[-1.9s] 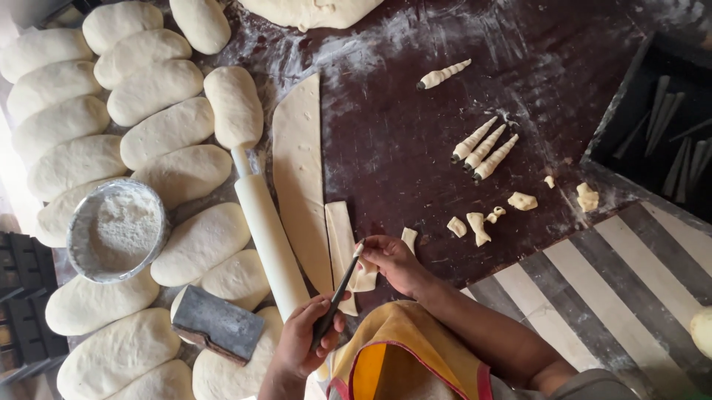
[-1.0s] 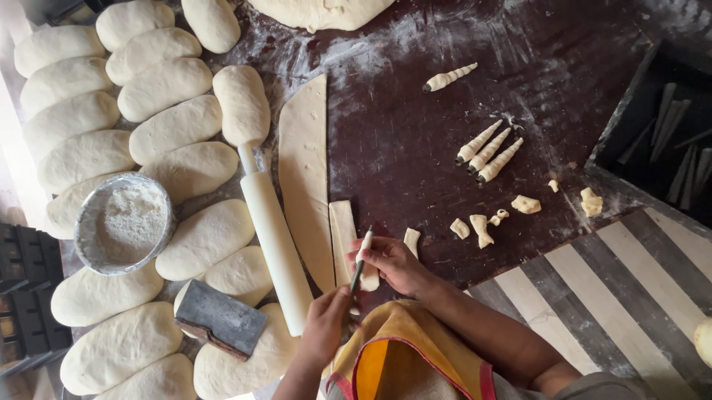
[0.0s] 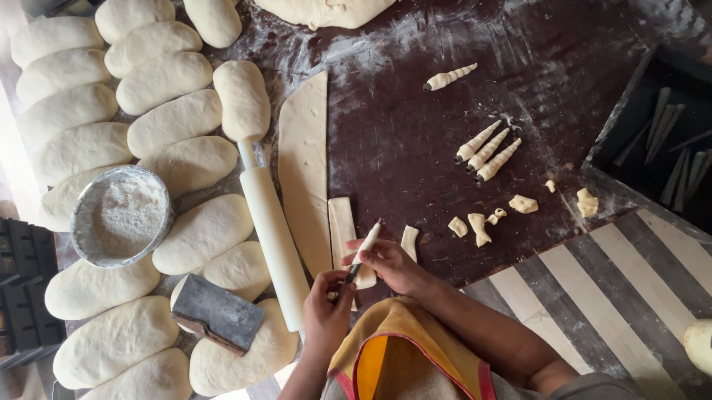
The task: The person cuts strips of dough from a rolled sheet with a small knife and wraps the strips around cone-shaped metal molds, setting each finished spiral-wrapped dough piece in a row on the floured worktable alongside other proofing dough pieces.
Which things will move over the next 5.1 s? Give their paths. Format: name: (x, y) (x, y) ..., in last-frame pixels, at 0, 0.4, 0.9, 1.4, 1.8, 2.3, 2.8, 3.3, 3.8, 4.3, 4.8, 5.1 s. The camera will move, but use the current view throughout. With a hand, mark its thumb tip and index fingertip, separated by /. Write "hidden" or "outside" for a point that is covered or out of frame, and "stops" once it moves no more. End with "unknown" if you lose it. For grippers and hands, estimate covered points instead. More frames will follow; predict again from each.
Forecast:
dark metal cone mold: (358, 260) (358, 262) (365, 251) (367, 239) (369, 239) (372, 240) (371, 233) (367, 236) (375, 231) stops
long pale dough strip: (365, 256) (364, 255) (370, 249) (371, 237) (373, 237) (376, 237) (372, 230) (368, 232) (376, 229) stops
left hand: (347, 283)/(344, 278) (347, 281)/(346, 285) (341, 273)/(342, 274) (340, 263)/(345, 263) (338, 261)/(343, 261) (341, 257)/(347, 256) (339, 256)/(343, 258) (342, 261)/(346, 263) (350, 263)/(347, 262) stops
right hand: (362, 254)/(348, 249) (361, 256)/(349, 252) (364, 255)/(356, 247) (369, 248)/(361, 240) (366, 251)/(358, 242) (366, 250)/(358, 241) (363, 253)/(353, 241) (365, 254)/(360, 244) (364, 259)/(356, 246) (363, 260)/(354, 247) (364, 262)/(356, 252) (365, 261)/(358, 254)

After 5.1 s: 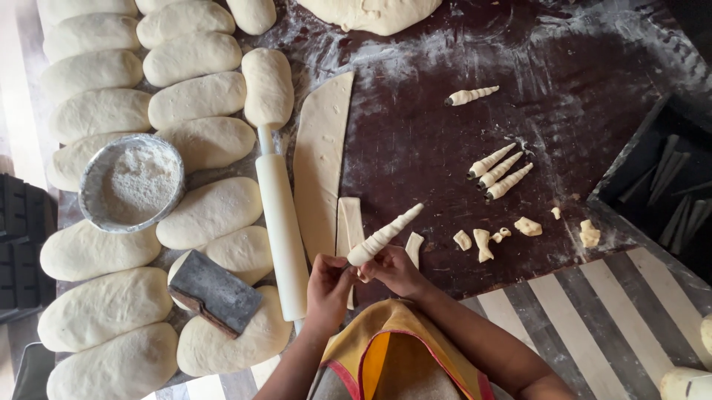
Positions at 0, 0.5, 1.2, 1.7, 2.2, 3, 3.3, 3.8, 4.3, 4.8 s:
dark metal cone mold: (384, 237) (369, 238) (439, 221) (527, 199) (526, 150) (497, 151) stops
dark metal cone mold: hidden hidden hidden hidden hidden (413, 219) (323, 264) (371, 270) (340, 255) (353, 269)
long pale dough strip: (384, 237) (369, 238) (439, 221) (527, 199) (526, 150) (497, 151) stops
long pale dough strip: (354, 223) (354, 223) (354, 223) (354, 223) (354, 223) (354, 223) (364, 261) (382, 253) (358, 247) (366, 252)
left hand: (350, 268)/(345, 264) (362, 262)/(350, 249) (411, 241)/(399, 227) (473, 225)/(465, 216) (473, 167)/(470, 154) (443, 230)/(437, 221) (341, 267)/(344, 262) (385, 289)/(374, 265) (358, 256)/(352, 244) (336, 290)/(339, 267)
right hand: (366, 266)/(359, 258) (358, 275)/(356, 259) (402, 255)/(393, 254) (478, 244)/(475, 230) (629, 208)/(640, 203) (461, 236)/(459, 227) (393, 256)/(392, 249) (396, 263)/(392, 253) (370, 266)/(362, 245) (380, 252)/(372, 245)

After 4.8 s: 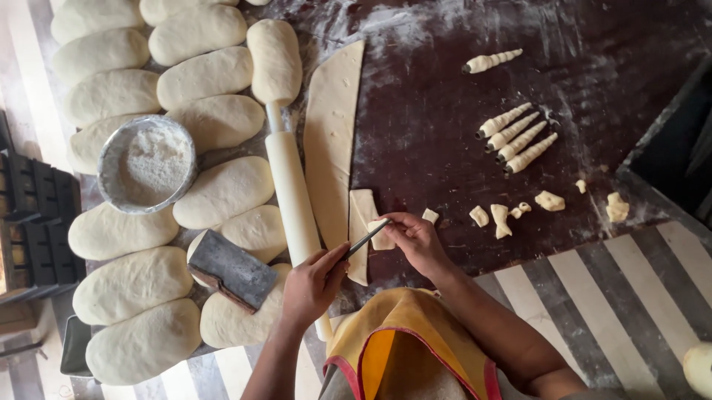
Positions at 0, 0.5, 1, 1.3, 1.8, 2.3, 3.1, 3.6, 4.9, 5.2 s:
dark metal cone mold: (360, 244) (366, 248) (358, 273) (362, 268) (372, 270) (387, 264) (388, 254) (397, 250) (398, 228) (400, 227)
long pale dough strip: (376, 228) (380, 225) (374, 226) (377, 226) (378, 235) (389, 233) (402, 242) (405, 244) (402, 226) (402, 225)
left hand: (345, 265)/(347, 243) (358, 260)/(357, 245) (349, 273)/(365, 267) (354, 269)/(367, 267) (361, 273)/(365, 271) (369, 275)/(369, 271) (353, 261)/(360, 262) (350, 259)/(361, 259) (353, 249)/(356, 246) (352, 246)/(356, 242)
right hand: (388, 227)/(381, 221) (391, 228)/(383, 228) (384, 231)/(375, 231) (387, 232)/(374, 230) (390, 239)/(376, 231) (392, 248)/(381, 239) (390, 254)/(382, 242) (388, 256)/(381, 241) (375, 250)/(367, 230) (375, 249)/(368, 228)

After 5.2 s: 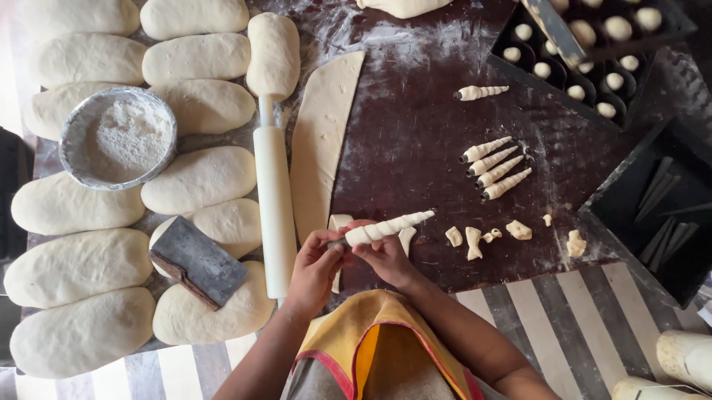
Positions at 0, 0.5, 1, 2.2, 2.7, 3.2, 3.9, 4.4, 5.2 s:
dark metal cone mold: (384, 230) (383, 231) (387, 225) (352, 218) (378, 225) (445, 213) (486, 152) (479, 136) (479, 136)
dark metal cone mold: hidden hidden hidden hidden hidden hidden hidden (689, 214) (650, 193)
long pale dough strip: (387, 228) (385, 230) (388, 224) (352, 218) (378, 225) (445, 213) (486, 152) (479, 136) (479, 136)
left hand: (334, 243)/(338, 239) (336, 243)/(337, 244) (336, 242)/(339, 243) (348, 247)/(335, 236) (356, 238)/(348, 224) (415, 236)/(412, 217) (442, 162)/(440, 147) (410, 240)/(409, 236) (426, 273)/(423, 269)
right hand: (356, 248)/(351, 227) (355, 250)/(349, 232) (356, 249)/(352, 229) (341, 262)/(341, 246) (355, 252)/(352, 236) (405, 244)/(401, 238) (602, 249)/(611, 245) (635, 217)/(639, 216) (639, 205)/(664, 203)

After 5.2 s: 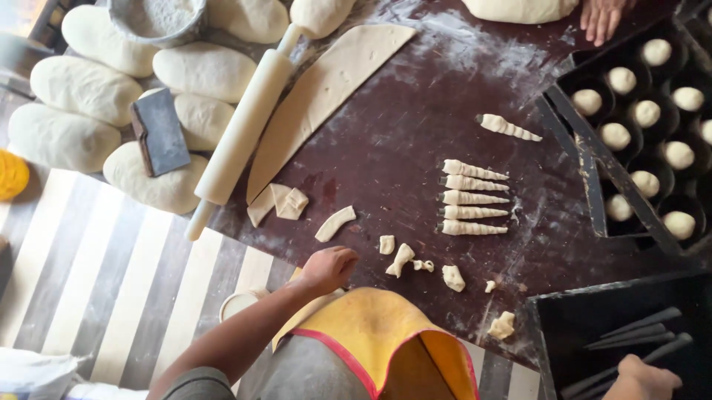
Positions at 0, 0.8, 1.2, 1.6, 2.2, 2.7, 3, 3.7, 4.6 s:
dark metal cone mold: (656, 356) (319, 212) (263, 190) (317, 161) (312, 153) (293, 208) (296, 148) (295, 190) (294, 200)
tapered pale dough strip: (276, 202) (276, 202) (295, 195) (302, 170) (316, 188) (309, 170) (300, 170) (314, 178) (318, 179)
left hand: (356, 264)/(357, 260) (294, 214)/(293, 211) (261, 206)/(252, 212) (310, 191)/(303, 182) (312, 175)/(302, 166) (292, 204)/(295, 196) (299, 182)/(286, 178) (270, 192)/(282, 187) (272, 204)/(283, 202)
right hand: (635, 359)/(665, 376) (349, 232)/(349, 220) (325, 194)/(329, 192) (361, 160)/(354, 153) (316, 210)/(315, 205) (333, 196)/(322, 188) (308, 200)/(317, 180) (328, 198)/(330, 186) (335, 199)/(330, 193)

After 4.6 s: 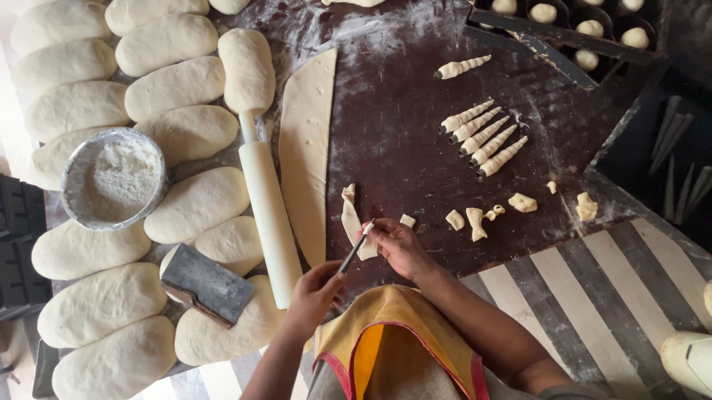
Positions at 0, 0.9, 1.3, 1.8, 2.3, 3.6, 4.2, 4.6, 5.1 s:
dark metal cone mold: (350, 258) (358, 267) (364, 244) (363, 243) (369, 239) (381, 235) (386, 233) stops
tapered pale dough strip: (355, 227) (361, 228) (361, 230) (369, 230) (373, 231) (380, 233) (384, 233) stops
left hand: (340, 275)/(343, 267) (340, 273)/(351, 269) (339, 267)/(345, 260) (329, 258)/(335, 251) (331, 250)/(341, 248) (342, 248)/(347, 243) stops
right hand: (375, 230)/(367, 229) (381, 233)/(370, 231) (379, 234)/(367, 227) (374, 239)/(366, 231) (374, 240)/(364, 230) (369, 248)/(361, 231) stops

